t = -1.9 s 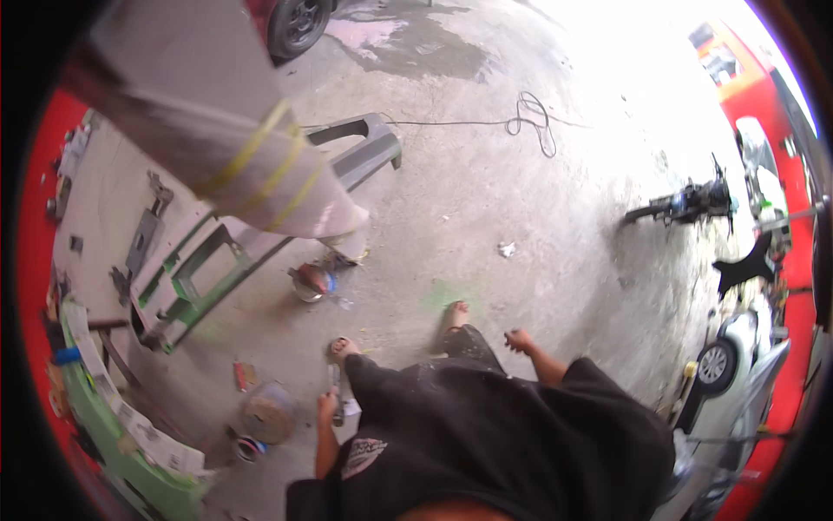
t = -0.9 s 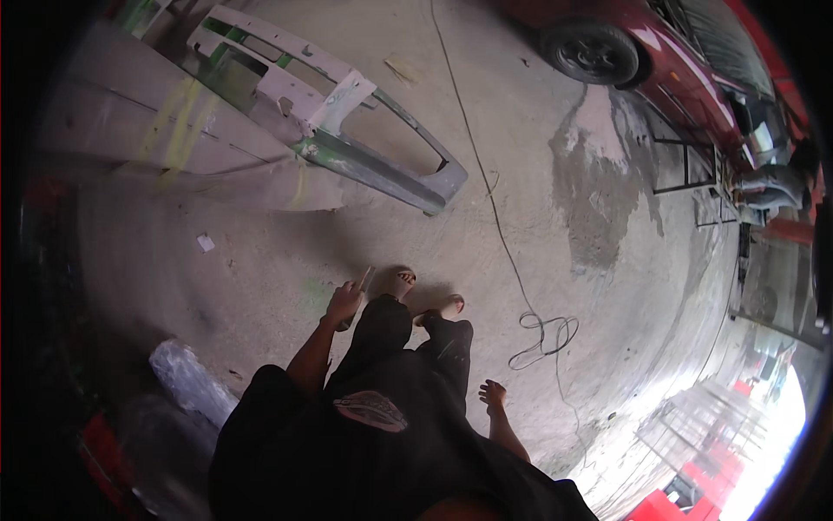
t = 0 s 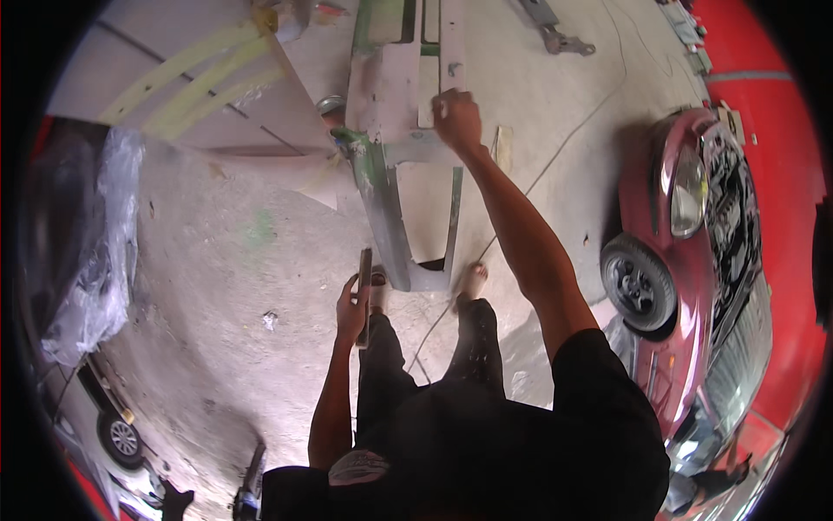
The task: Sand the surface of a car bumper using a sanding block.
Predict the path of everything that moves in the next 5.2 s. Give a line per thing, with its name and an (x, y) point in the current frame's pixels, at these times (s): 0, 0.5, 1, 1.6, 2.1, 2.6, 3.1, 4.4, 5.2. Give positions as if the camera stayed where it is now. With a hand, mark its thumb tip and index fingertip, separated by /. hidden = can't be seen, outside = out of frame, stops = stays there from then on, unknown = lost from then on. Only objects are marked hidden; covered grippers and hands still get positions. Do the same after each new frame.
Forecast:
wooden sanding block: (364, 296) (382, 295) (374, 222) (366, 196) (380, 204) (380, 204) (380, 190) (453, 404) (456, 409)
primed grey and green car bumper: (406, 65) (400, 84) (400, 93) (400, 92) (416, 95) (416, 97) (419, 92) (422, 94) (415, 78)
left hand: (367, 288)/(360, 275) (384, 293)/(365, 285) (388, 237)/(368, 220) (381, 210)/(368, 194) (395, 224)/(382, 207) (389, 216)/(383, 198) (391, 209)/(386, 191) (447, 398)/(439, 396) (453, 403)/(441, 402)
right hand: (435, 108)/(441, 103) (402, 140)/(421, 140) (415, 131)/(434, 135) (419, 129)/(436, 133) (437, 147)/(454, 142) (444, 148)/(456, 141) (448, 148)/(459, 141) (453, 147)/(464, 141) (431, 141)/(441, 137)

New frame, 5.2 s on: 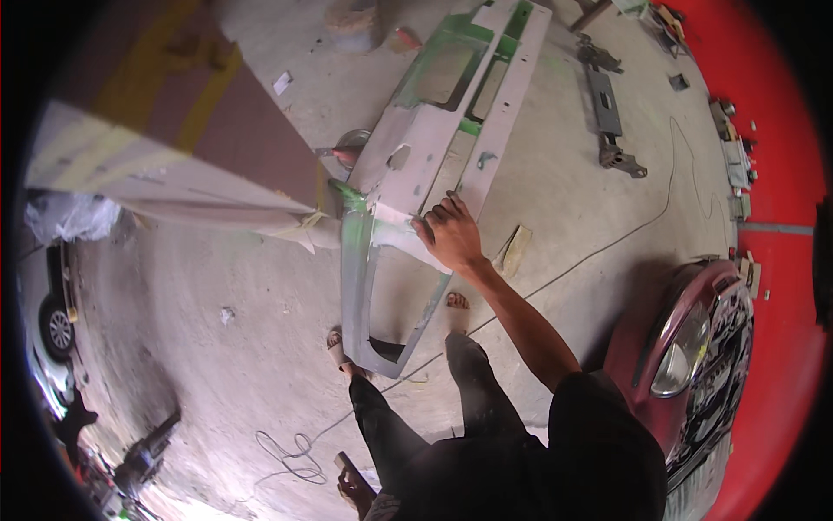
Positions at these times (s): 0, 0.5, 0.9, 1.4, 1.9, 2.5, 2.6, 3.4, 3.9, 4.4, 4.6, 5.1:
wooden sanding block: (355, 479) (318, 457) (344, 323) (424, 150) (438, 122) (459, 85) (433, 151) (447, 94) (441, 120) (417, 184) (406, 108) (412, 104)
primed grey and green car bumper: (429, 150) (445, 136) (439, 145) (446, 137) (447, 135) (447, 137) (456, 145) (448, 130) (449, 140) (448, 145) (431, 129) (433, 137)
left hand: (355, 473)/(344, 467) (319, 453)/(309, 443) (351, 335)/(340, 311) (423, 170)/(424, 140) (438, 147)/(441, 116) (452, 113)/(452, 87) (429, 174)/(430, 144) (440, 127)/(442, 100) (438, 149)/(440, 121) (415, 194)/(414, 164) (411, 147)/(408, 120) (408, 143)/(404, 116)
right hand: (419, 225)/(433, 224) (383, 192)/(403, 157) (461, 204)/(479, 193) (484, 135)/(501, 140) (486, 137)/(498, 141) stops

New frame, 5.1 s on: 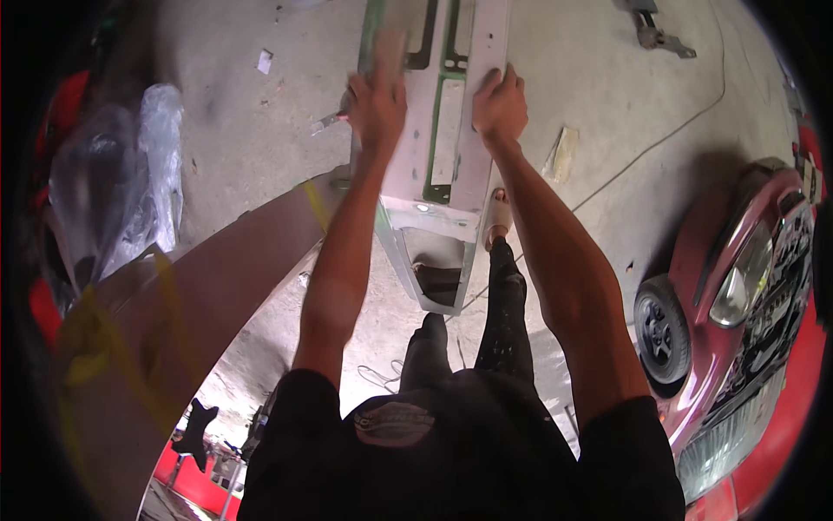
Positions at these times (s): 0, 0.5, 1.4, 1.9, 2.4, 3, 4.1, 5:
wooden sanding block: (388, 63) (415, 129) (414, 187) (401, 151) (390, 82) (419, 131) (407, 72) (425, 58)
primed grey and green car bumper: (429, 85) (451, 86) (445, 88) (440, 84) (432, 81) (449, 85) (431, 83) (442, 86)
left hand: (402, 105)/(385, 80) (422, 151)/(405, 124) (424, 197)/(409, 172) (416, 171)/(396, 148) (406, 122)/(392, 93) (417, 155)/(410, 125) (417, 114)/(407, 85) (427, 102)/(419, 74)
right hand: (494, 78)/(511, 74) (509, 78)/(521, 76) (511, 81)/(526, 77) (505, 76)/(520, 72) (501, 71)/(516, 65) (504, 76)/(519, 73) (500, 77)/(513, 71) (498, 76)/(507, 69)

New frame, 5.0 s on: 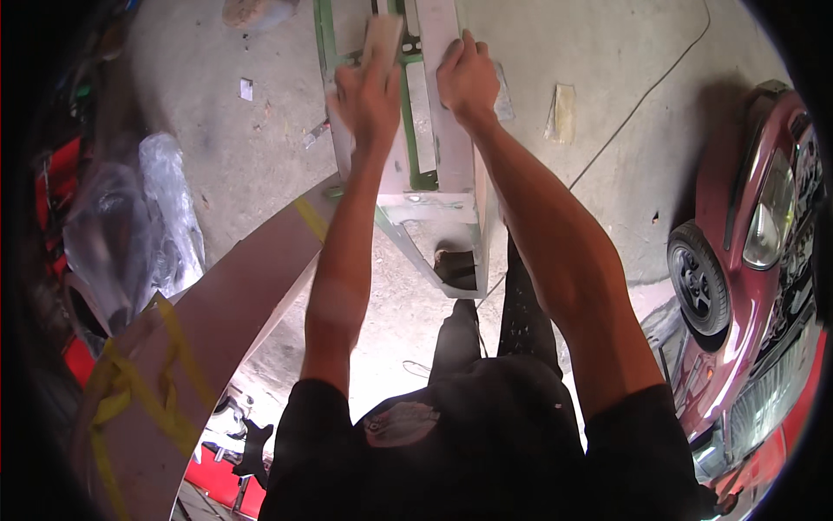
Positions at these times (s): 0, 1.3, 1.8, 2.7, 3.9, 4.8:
wooden sanding block: (380, 49) (412, 177) (403, 180) (402, 175) (378, 64) (396, 117)
left hand: (396, 91)/(379, 66) (423, 180)/(410, 157) (416, 189)/(403, 168) (416, 185)/(399, 165) (392, 100)/(369, 72) (410, 140)/(389, 111)
right hand: (458, 46)/(468, 36) (469, 50)/(478, 41) (464, 49)/(475, 40) (463, 57)/(475, 45) (462, 52)/(472, 40) (477, 46)/(485, 37)

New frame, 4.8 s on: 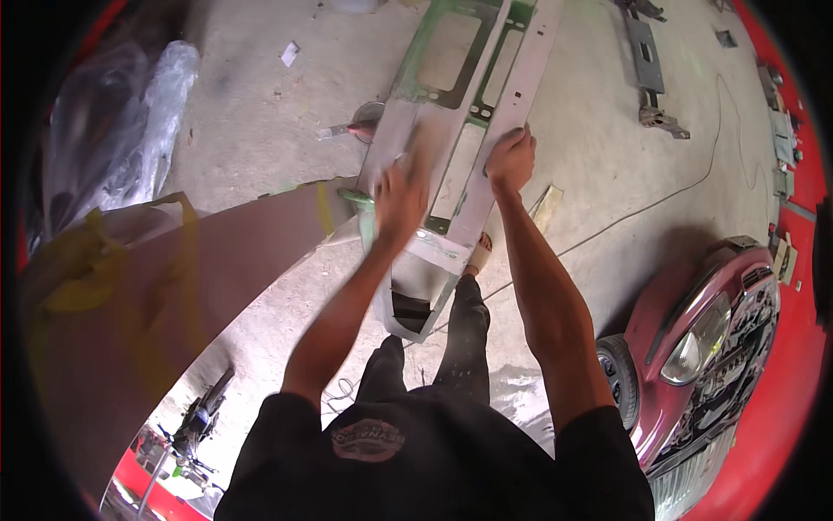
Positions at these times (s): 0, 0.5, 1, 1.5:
wooden sanding block: (420, 154) (431, 203) (420, 196) (409, 133)
left hand: (422, 179)/(418, 147) (422, 212)/(427, 183) (418, 210)/(417, 179) (410, 166)/(410, 134)

